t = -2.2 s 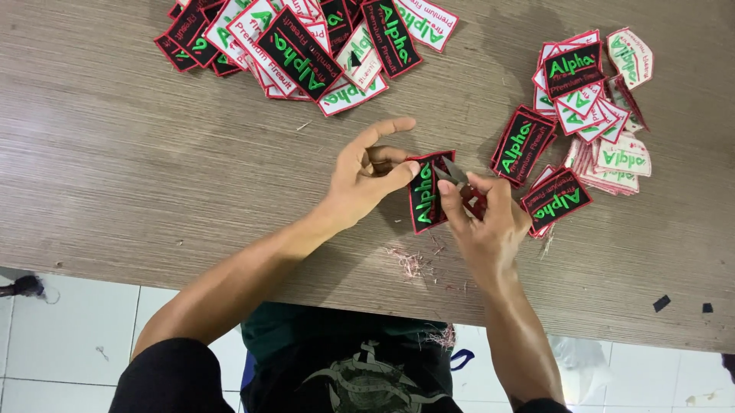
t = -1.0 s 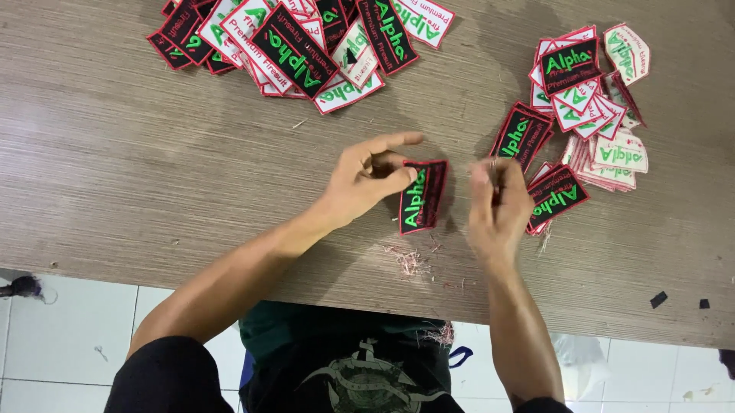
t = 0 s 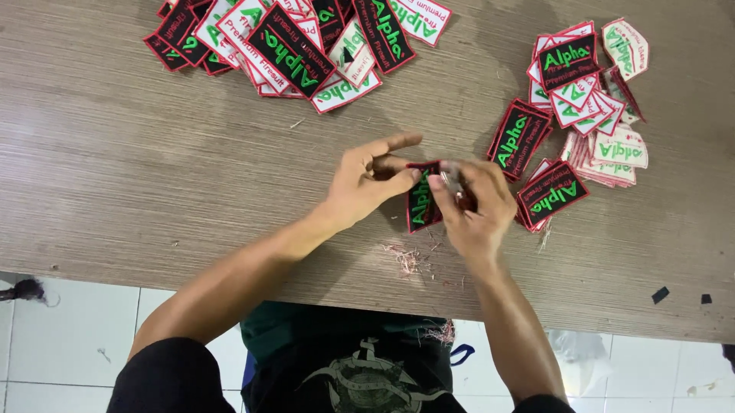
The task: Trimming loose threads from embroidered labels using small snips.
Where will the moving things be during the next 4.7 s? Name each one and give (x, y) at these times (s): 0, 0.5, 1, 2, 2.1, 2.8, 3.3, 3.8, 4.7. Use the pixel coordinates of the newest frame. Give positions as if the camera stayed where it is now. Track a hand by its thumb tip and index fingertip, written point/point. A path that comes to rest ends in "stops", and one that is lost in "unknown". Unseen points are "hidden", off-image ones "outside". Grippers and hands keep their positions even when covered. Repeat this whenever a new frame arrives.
black embroidered label with red border: (423, 197) (432, 203) (421, 197) (423, 200) (427, 212) (421, 206) (434, 177) (435, 172) (425, 160)
red-handled thread snips: (457, 188) (493, 179) (454, 187) (466, 181) (466, 187) (467, 182) (505, 178) (484, 197) (447, 187)
left hand: (416, 174)/(417, 137) (418, 180)/(421, 141) (414, 172)/(414, 134) (415, 175)/(416, 137) (421, 186)/(425, 147) (413, 161)/(411, 130) (423, 185)/(417, 159) (421, 178)/(427, 159) (410, 171)/(421, 149)
right hand: (430, 173)/(446, 165) (486, 166)/(487, 167) (440, 178)/(451, 181) (445, 180)/(463, 173) (427, 187)/(440, 176) (434, 175)/(442, 177) (476, 157)/(475, 157) (452, 182)/(449, 189) (436, 184)/(447, 179)

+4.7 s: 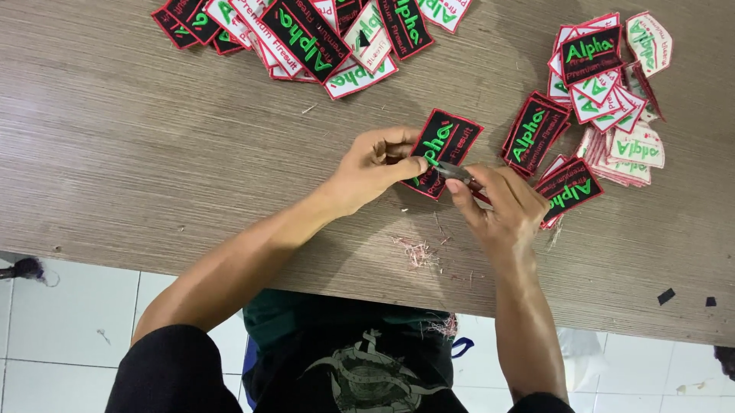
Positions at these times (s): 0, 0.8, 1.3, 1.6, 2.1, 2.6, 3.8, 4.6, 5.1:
black embroidered label with red border: (442, 151) (445, 153) (429, 125) (428, 128) (423, 127) (421, 123) (425, 189) (433, 180) (429, 189)
red-handled thread snips: (464, 180) (510, 183) (484, 169) (474, 172) (473, 177) (472, 185) (490, 192) (479, 173) (476, 176)
left hand: (426, 162)/(438, 140) (432, 167)/(439, 138) (420, 138)/(421, 123) (420, 140)/(421, 120) (428, 157)/(429, 127) (426, 150)/(429, 135) (439, 177)/(443, 157) (437, 166)/(439, 144) (434, 168)/(445, 161)
right hand: (452, 177)/(464, 172) (484, 181)/(493, 169) (479, 174)/(471, 169) (461, 169)/(476, 162) (460, 171)/(473, 166) (456, 178)/(472, 171) (464, 177)/(462, 180) (466, 168)/(490, 165) (458, 173)/(486, 166)

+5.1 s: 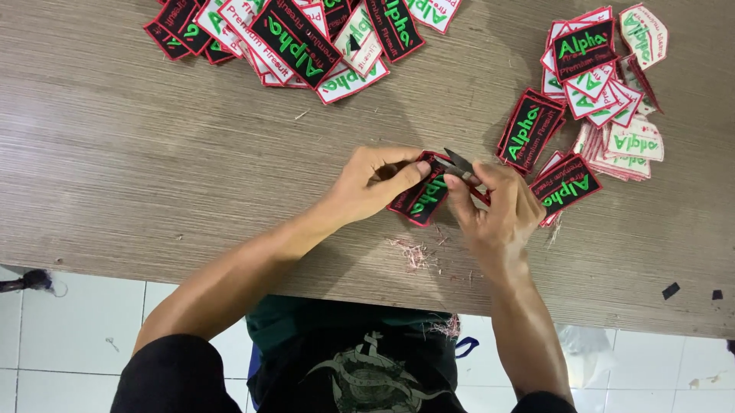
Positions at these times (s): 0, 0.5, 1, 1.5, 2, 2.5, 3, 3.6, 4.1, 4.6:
black embroidered label with red border: (423, 190) (423, 193) (427, 198) (426, 185) (419, 191) (416, 199) (420, 200) (421, 189) (432, 152) (412, 137)
red-handled thread snips: (469, 176) (470, 179) (491, 184) (480, 176) (480, 176) (478, 198) (484, 198) (476, 179) (480, 171) (472, 166)
left hand: (427, 169)/(437, 162) (430, 167)/(438, 163) (429, 175)/(433, 167) (426, 171)/(440, 169) (399, 138)/(408, 131) (430, 165)/(436, 161) (430, 167)/(436, 163) (424, 156)/(430, 148) (412, 136)/(408, 114) (424, 152)/(413, 155)
right hand: (450, 174)/(478, 165) (451, 173)/(479, 168) (457, 181)/(480, 160) (453, 174)/(454, 173) (452, 174)/(450, 173) (449, 177)/(444, 191) (457, 171)/(452, 191) (453, 175)/(454, 178) (455, 172)/(461, 180) (472, 173)/(468, 161)

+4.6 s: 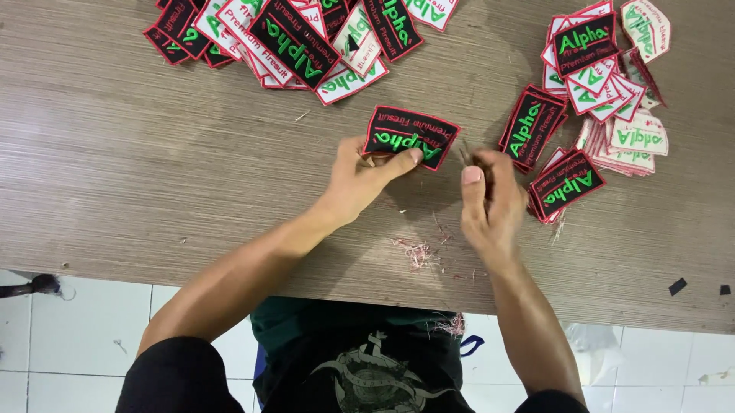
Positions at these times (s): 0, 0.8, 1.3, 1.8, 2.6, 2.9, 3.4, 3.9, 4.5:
black embroidered label with red border: (412, 137) (407, 147) (412, 150) (407, 152) (410, 147) (411, 146) (424, 160) (432, 162) (422, 158)
red-handled thread snips: (473, 164) (472, 173) (479, 172) (476, 174) (470, 180) (466, 183) (473, 195) (536, 164) (471, 182)
left hand: (425, 151)/(414, 155) (418, 164)/(414, 159) (433, 169)/(425, 165) (431, 164)/(416, 157) (433, 168)/(427, 156) (430, 168)/(424, 155) (431, 184)/(417, 185) (435, 181)/(437, 178) (427, 178)/(422, 185)
right hand: (473, 171)/(469, 160) (452, 167)/(474, 157) (461, 166)/(483, 156) (461, 169)/(482, 158) (450, 177)/(472, 169) (445, 179)/(467, 173) (442, 183)/(465, 170) (516, 158)/(496, 164) (458, 182)/(472, 168)

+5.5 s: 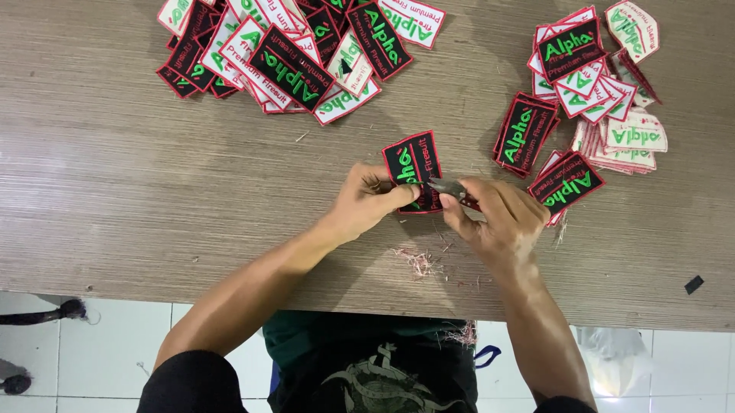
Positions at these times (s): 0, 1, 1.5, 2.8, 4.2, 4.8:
right hand: (443, 194)/(461, 185) (440, 195)/(463, 187) (436, 199)/(460, 189) (447, 182)/(464, 160) (441, 191)/(452, 179) (440, 192)/(454, 183)

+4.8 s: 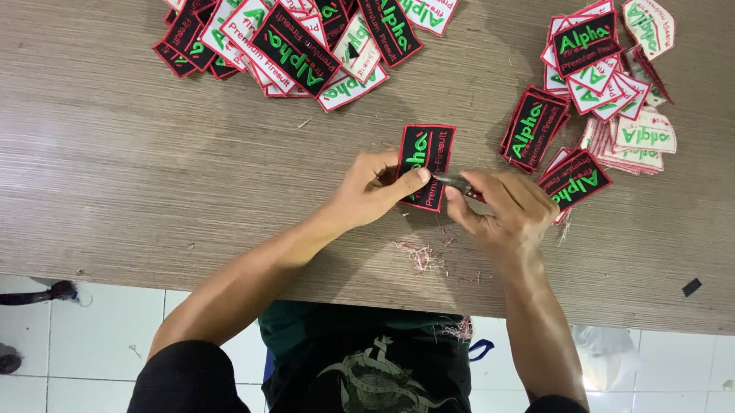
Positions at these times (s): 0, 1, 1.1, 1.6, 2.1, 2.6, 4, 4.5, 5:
black embroidered label with red border: (424, 168) (434, 181) (433, 180) (436, 193) (425, 174) (425, 179) (441, 173) (449, 168) (440, 150)
red-handled thread snips: (462, 185) (504, 190) (501, 199) (511, 197) (487, 179) (465, 186) (498, 182) (505, 178) (467, 180)
left hand: (425, 172)/(423, 183) (425, 188)/(416, 204) (424, 188)/(410, 205) (417, 195)/(399, 208) (424, 172)/(412, 194) (423, 177)/(418, 191) (418, 160)/(430, 180) (413, 164)/(434, 169) (422, 173)/(422, 151)
right hand: (448, 185)/(463, 177) (488, 167)/(476, 167) (459, 186)/(477, 167) (500, 180)/(469, 179) (472, 178)/(488, 165) (448, 187)/(467, 177) (465, 168)/(466, 177) (472, 164)/(471, 173) (451, 175)/(474, 169)

